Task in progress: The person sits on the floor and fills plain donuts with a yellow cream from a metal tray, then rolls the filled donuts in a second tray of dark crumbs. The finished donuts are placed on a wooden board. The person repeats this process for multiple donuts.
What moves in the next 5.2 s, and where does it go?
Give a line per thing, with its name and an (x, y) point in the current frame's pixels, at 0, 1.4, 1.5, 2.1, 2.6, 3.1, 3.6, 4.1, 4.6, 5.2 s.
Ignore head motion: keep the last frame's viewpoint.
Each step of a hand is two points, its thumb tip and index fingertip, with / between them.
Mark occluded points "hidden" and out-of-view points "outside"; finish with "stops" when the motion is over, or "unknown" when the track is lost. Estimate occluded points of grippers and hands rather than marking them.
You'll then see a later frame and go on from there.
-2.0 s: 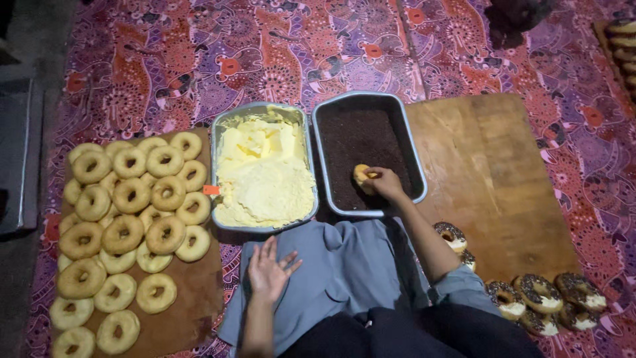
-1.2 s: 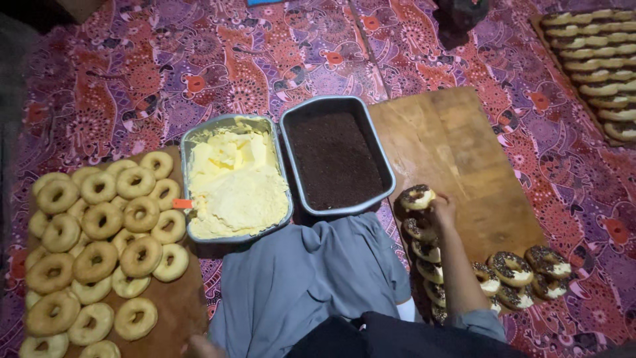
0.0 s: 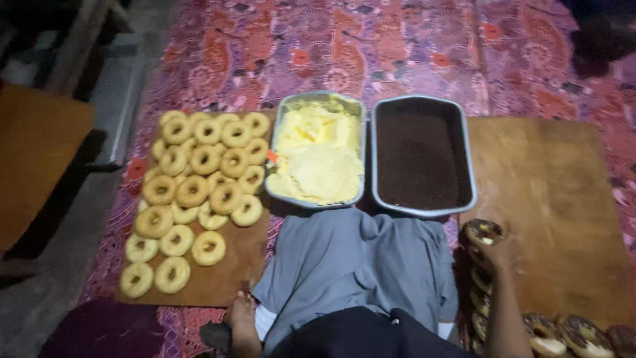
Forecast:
donut with chocolate sprinkles: (484, 233) (471, 234) stops
ring donut: (209, 248) (322, 223) (297, 222) (291, 202) (306, 188) (296, 219) (324, 211) (329, 207) (405, 189) (491, 218)
ring donut: (172, 274) (278, 238) (278, 233) (287, 229) (289, 224) (288, 228) (300, 224) (309, 228) (336, 242) (329, 236)
left hand: (246, 286)/(243, 294) (286, 237)/(282, 227) (274, 228)/(281, 219) (272, 224)/(290, 213) (277, 221)/(292, 210) (284, 219)/(299, 209) (292, 225)/(308, 212) (296, 223)/(314, 213) (312, 237)/(329, 231) (302, 237)/(318, 232)
right hand: (468, 234)/(511, 221) (325, 218)/(327, 207) (312, 234)/(311, 217) (303, 213)/(299, 204) (309, 207)/(303, 195) (317, 233)/(310, 222) (325, 233)/(331, 216) (330, 241)/(332, 215) (402, 202)/(401, 187) (506, 231)/(509, 223)

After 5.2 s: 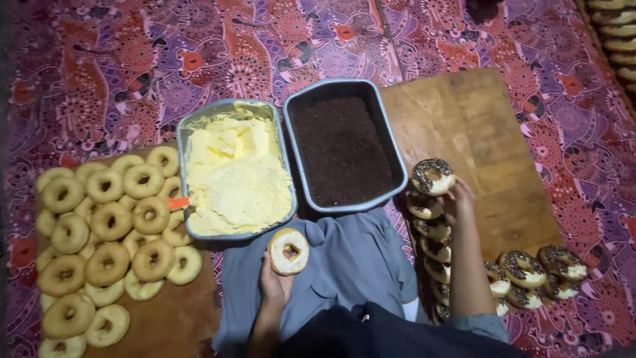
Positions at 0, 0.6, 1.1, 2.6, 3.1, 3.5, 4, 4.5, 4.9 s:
ring donut: (433, 176) (417, 180) stops
ring donut: (288, 252) (321, 250) (346, 172) (410, 159) stops
pale ring donut: (184, 265) (184, 265) (184, 265) (184, 265) (187, 259) (288, 284) (233, 214) (236, 213) (227, 234)
golden ring donut: (153, 260) (153, 260) (153, 260) (156, 258) (186, 253) (273, 284) (236, 265) (235, 259) (233, 257)
left hand: (263, 254)/(279, 242) (298, 234)/(321, 231) (278, 234)/(293, 230) (166, 258)/(166, 275) (190, 251)/(168, 270) (271, 272)/(259, 256) (216, 259)/(228, 245) (206, 263)/(228, 241) (208, 259)/(228, 236)
right hand: (449, 182)/(449, 173) (368, 217)/(358, 213) (351, 178)/(350, 167) (436, 177)/(440, 173) (406, 192)/(406, 191) (294, 249)/(287, 245) (254, 226)/(242, 216) (250, 229)/(242, 220) (248, 247)/(237, 235)

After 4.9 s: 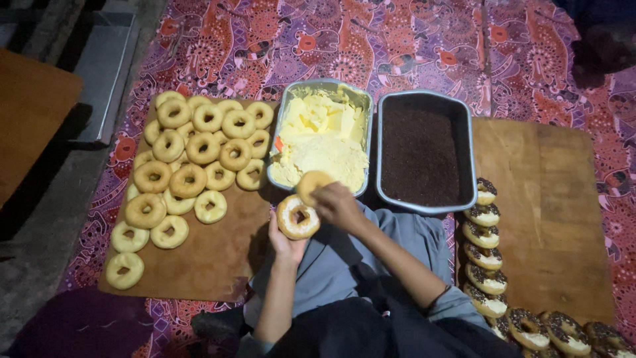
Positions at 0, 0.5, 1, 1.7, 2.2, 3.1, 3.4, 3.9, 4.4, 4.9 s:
pale ring donut: (314, 187) (328, 210) (347, 215) (421, 171) (426, 194) (481, 177) (489, 174) stops
golden ring donut: (297, 217) (308, 217) (325, 212) (337, 237) (335, 245) (346, 235) (391, 251) (416, 183) (473, 194) (487, 160)
left hand: (270, 213)/(291, 201) (287, 207)/(311, 199) (314, 214)/(324, 198) (311, 226)/(332, 222) (310, 235)/(329, 232) (320, 228)/(341, 225) (376, 227)/(389, 232) (345, 218)/(358, 218) (345, 215)/(358, 215) (354, 214)/(367, 214)
right hand: (314, 212)/(309, 198) (341, 235)/(333, 213) (350, 229)/(354, 208) (414, 178)/(417, 165) (441, 193)/(434, 185) (493, 191)/(500, 186) (431, 222)/(410, 223) (416, 189)/(417, 176) (494, 202)/(487, 195) (491, 167)/(501, 159)

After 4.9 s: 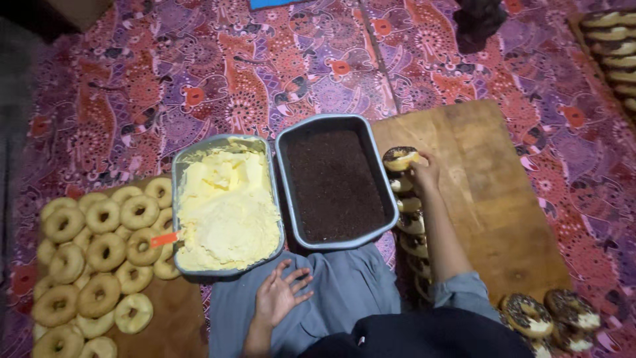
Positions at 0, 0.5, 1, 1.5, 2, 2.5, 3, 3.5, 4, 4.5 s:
golden ring donut: (401, 158) (389, 157) (397, 160) (386, 168) stops
pale ring donut: (133, 313) (133, 313) (133, 313) (133, 313) (133, 313) (119, 312) (121, 303) (229, 318) (233, 247) (250, 230)
golden ring donut: (98, 295) (98, 295) (98, 295) (98, 295) (98, 295) (98, 295) (110, 309) (219, 315) (220, 294) (200, 306)
left hand: (273, 271)/(289, 262) (274, 268)/(291, 260) (277, 268)/(294, 260) (258, 292)/(275, 279) (137, 316)/(143, 324) (116, 309)/(105, 328) (137, 295)/(110, 317) (199, 314)/(207, 302) (190, 295)/(212, 280) (183, 310)/(191, 294)
right hand: (409, 163)/(417, 151) (403, 171)/(415, 156) (384, 170)/(409, 144) (396, 174)/(425, 152) (347, 283)/(351, 271) (354, 285)/(353, 278) (286, 293)/(285, 284) (237, 328)/(240, 298) (237, 253)/(233, 236) (251, 241)/(254, 222)

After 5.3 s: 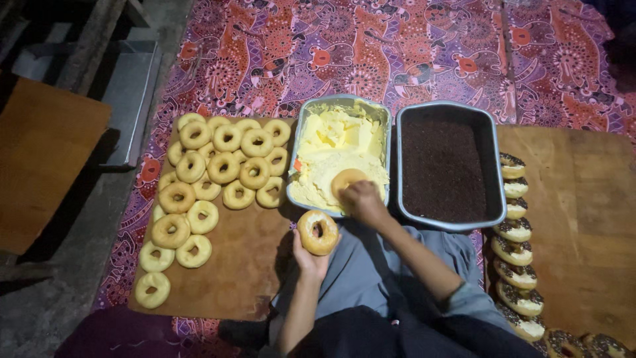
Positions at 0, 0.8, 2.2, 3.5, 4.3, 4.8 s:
pale ring donut: (349, 186) (329, 220) (379, 231) (404, 212) (403, 221) (384, 227)
golden ring donut: (317, 232) (314, 231) (344, 238) (371, 233) (374, 227) (354, 220)
left hand: (294, 232)/(312, 220) (296, 222)/(316, 211) (326, 221)/(350, 218) (347, 227)/(368, 216) (381, 238)/(370, 225) (339, 216)/(353, 207)
right hand: (342, 207)/(338, 197) (336, 240)/(330, 221) (379, 259)/(371, 237) (399, 234)/(411, 214) (430, 225)/(408, 208) (379, 253)/(388, 230)

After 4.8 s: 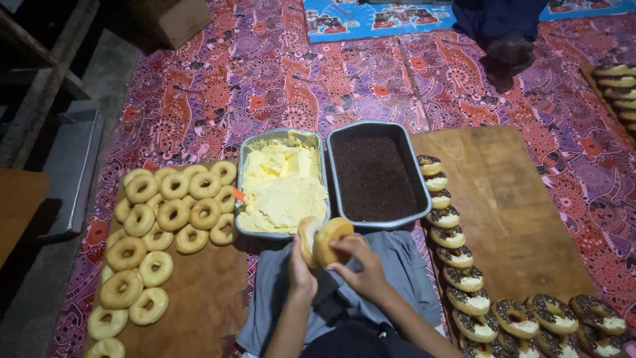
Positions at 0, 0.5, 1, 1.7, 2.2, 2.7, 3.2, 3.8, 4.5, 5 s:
pale ring donut: (333, 242) (340, 238) (311, 216) (294, 222) (333, 209) (365, 188) (429, 195) (425, 163) (427, 155) (427, 155)
golden ring donut: (311, 242) (315, 259) (257, 272) (260, 276) (308, 259) (313, 266) (304, 269) (301, 280) (366, 233) (365, 193)
left hand: (295, 239)/(309, 230) (295, 253)/(312, 240) (232, 275)/(248, 257) (233, 282)/(251, 265) (287, 253)/(302, 245) (293, 255)/(318, 251) (284, 257)/(309, 254) (286, 261)/(311, 267) (317, 246)/(333, 246) (311, 250)/(326, 251)
right hand: (332, 268)/(337, 244) (333, 268)/(335, 246) (321, 214)/(313, 206) (298, 239)/(291, 221) (342, 225)/(337, 206) (366, 198)/(366, 189) (448, 195)/(436, 190) (431, 166)/(438, 161) (384, 223)/(374, 217) (371, 205)/(366, 198)

